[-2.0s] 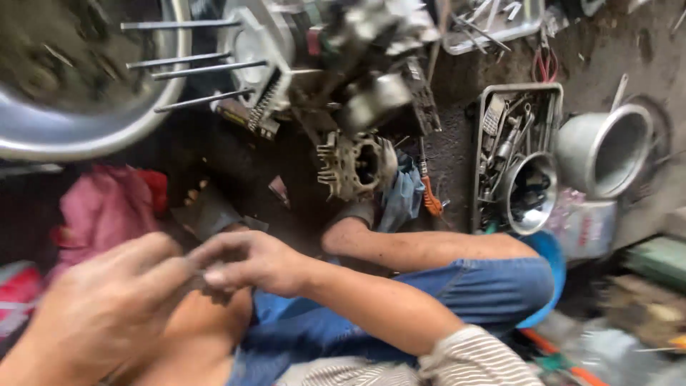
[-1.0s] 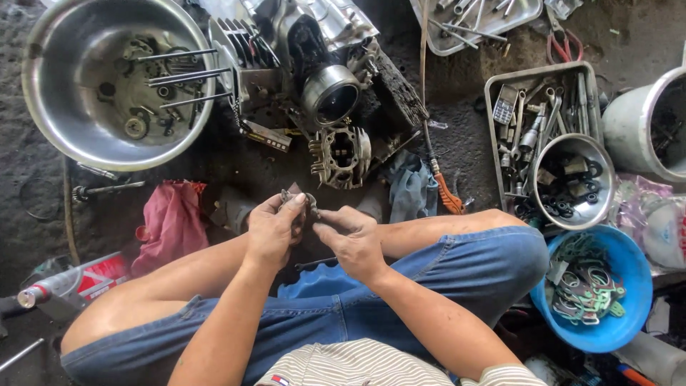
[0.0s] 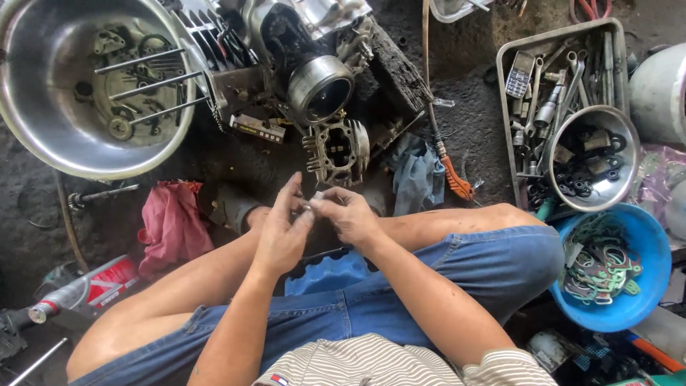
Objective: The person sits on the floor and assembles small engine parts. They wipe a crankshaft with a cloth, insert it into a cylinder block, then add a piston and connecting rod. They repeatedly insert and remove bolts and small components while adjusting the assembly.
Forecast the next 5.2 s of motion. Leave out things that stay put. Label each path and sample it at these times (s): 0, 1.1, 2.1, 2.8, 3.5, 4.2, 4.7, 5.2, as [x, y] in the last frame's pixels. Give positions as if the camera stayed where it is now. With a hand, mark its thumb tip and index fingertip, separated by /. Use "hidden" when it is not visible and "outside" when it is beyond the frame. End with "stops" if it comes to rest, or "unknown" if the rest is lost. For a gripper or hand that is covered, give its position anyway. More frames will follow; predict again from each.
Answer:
small metal rocker arm: [304, 204] [287, 185] [309, 150] hidden hidden hidden hidden hidden
left hand: [311, 214]/[302, 175] [291, 198]/[295, 193] [326, 166]/[317, 168] [330, 166]/[323, 160] [326, 166]/[321, 159] [323, 167]/[320, 166] stops
right hand: [318, 202]/[318, 203] [355, 143]/[360, 151] [335, 168]/[348, 138] [338, 167]/[334, 139] [337, 168]/[334, 139] [335, 168]/[332, 138] [334, 169]/[331, 137] [339, 162]/[341, 129]

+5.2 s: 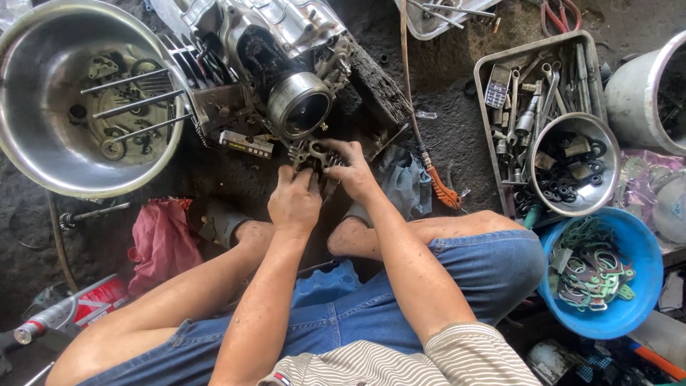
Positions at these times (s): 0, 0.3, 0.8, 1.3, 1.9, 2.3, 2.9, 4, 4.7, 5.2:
finned metal cylinder head: [315, 160] [320, 164] [329, 165] [338, 167] [306, 173] [311, 172] [316, 166] [309, 174] [311, 173] [320, 170]
left hand: [309, 177]/[309, 175] [311, 170]/[311, 166] [346, 159]/[353, 160] [330, 137]/[330, 115] [266, 277]/[272, 284] [285, 169]/[286, 166] [303, 166]/[302, 167] [257, 220]/[256, 216] [129, 133]/[127, 134] [80, 163]/[71, 164]
right hand: [326, 171]/[327, 139] [318, 178]/[348, 130] [322, 174]/[362, 129] [328, 168]/[349, 133] [312, 174]/[322, 138] [314, 174]/[322, 140] [316, 174]/[322, 140] [319, 168]/[325, 142] [317, 168]/[331, 154] [328, 168]/[339, 143]

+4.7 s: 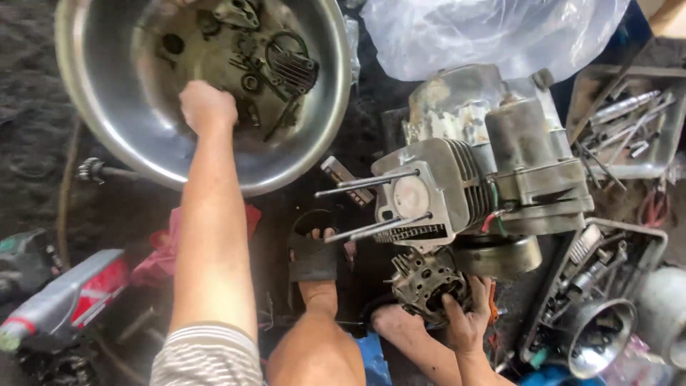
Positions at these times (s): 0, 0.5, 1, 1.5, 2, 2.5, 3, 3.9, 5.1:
finned metal cylinder head: [429, 285] [434, 278] [438, 283] [441, 282] [442, 285] [444, 284] [446, 283] [445, 284] [440, 285]
short hollow steel pin: hidden [218, 229] [206, 287] [215, 262] [222, 241] [220, 239] [206, 233] [195, 243] hidden
left hand: [219, 102]/[212, 100] [231, 216]/[221, 217] [213, 284]/[198, 292] [227, 252]/[217, 256] [228, 236]/[222, 242] [223, 237]/[216, 240] [208, 231]/[203, 232] [186, 239]/[188, 246] [399, 288]/[398, 285]
right hand: [447, 293]/[458, 276] [452, 294]/[465, 264] [455, 297]/[468, 264] [459, 297]/[473, 265] [459, 299]/[475, 265] [460, 298]/[477, 264] [461, 299]/[480, 265] [460, 296]/[484, 257] [456, 298]/[474, 272]

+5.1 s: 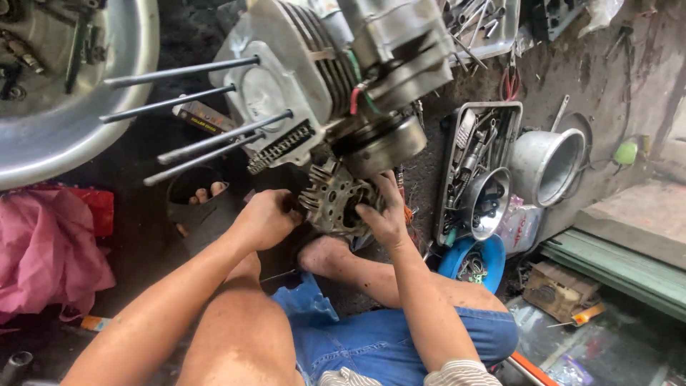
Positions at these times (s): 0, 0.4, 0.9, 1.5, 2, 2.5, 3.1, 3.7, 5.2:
short hollow steel pin: hidden hidden hidden [213, 232] [214, 197] [213, 172] [175, 187] [173, 187] hidden
long thin steel bolt: [73, 55] [73, 55] [73, 55] [73, 55] [73, 55] [24, 26] [75, 217] [48, 230] hidden
left hand: [301, 217]/[300, 214] [305, 207]/[301, 209] [304, 190]/[304, 189] [227, 228]/[224, 221] [78, 154]/[79, 157] [45, 78]/[28, 81] [107, 202]/[89, 211] [74, 216]/[55, 226] [141, 201]/[133, 203]
right hand: [356, 204]/[367, 175] [358, 207]/[371, 170] [372, 191]/[382, 163] [292, 266]/[278, 239] [213, 192]/[212, 194] [221, 162]/[212, 167] [193, 175]/[191, 174] [166, 182]/[175, 180] [196, 268]/[211, 240]

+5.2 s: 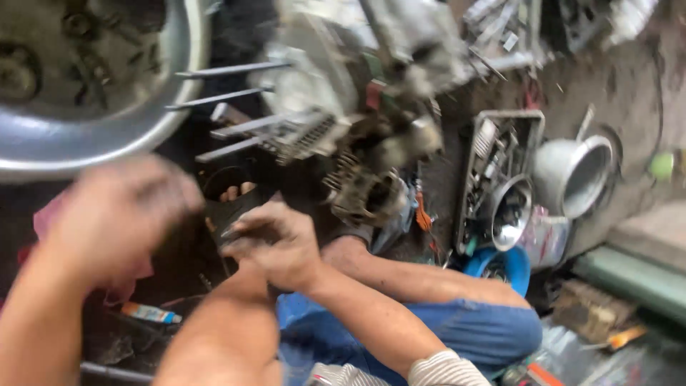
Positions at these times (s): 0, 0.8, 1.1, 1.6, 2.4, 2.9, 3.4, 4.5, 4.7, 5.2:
left hand: [187, 191]/[179, 194] [330, 183]/[313, 169] [344, 208]/[331, 204] [345, 194]/[340, 196] [353, 180]/[352, 187] [356, 193]/[350, 195] [359, 186]/[349, 194] [346, 186]/[339, 190] [358, 190]/[346, 185] [351, 185]/[341, 180]
right hand: [229, 252]/[243, 227] [397, 195]/[389, 194] [384, 193]/[387, 187] [409, 198]/[407, 176] [407, 199]/[402, 177] [404, 196]/[398, 177] [401, 197]/[395, 177] [373, 217]/[371, 207] [377, 211]/[373, 201] [382, 215]/[378, 204]

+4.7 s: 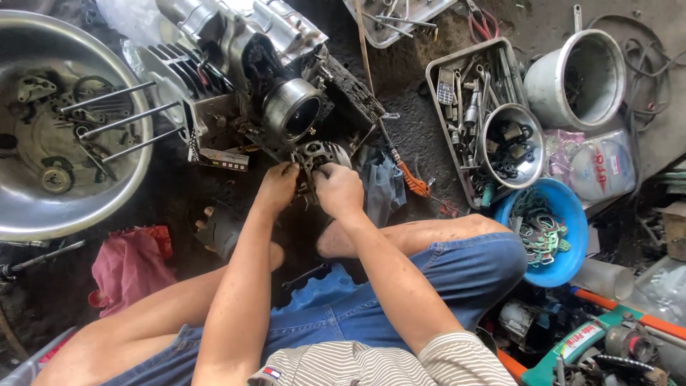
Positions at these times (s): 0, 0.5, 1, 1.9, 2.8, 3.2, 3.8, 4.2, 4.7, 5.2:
right hand: [316, 173]/[317, 169] [318, 174]/[319, 168] [319, 172]/[320, 167] [328, 176]/[318, 138] stops

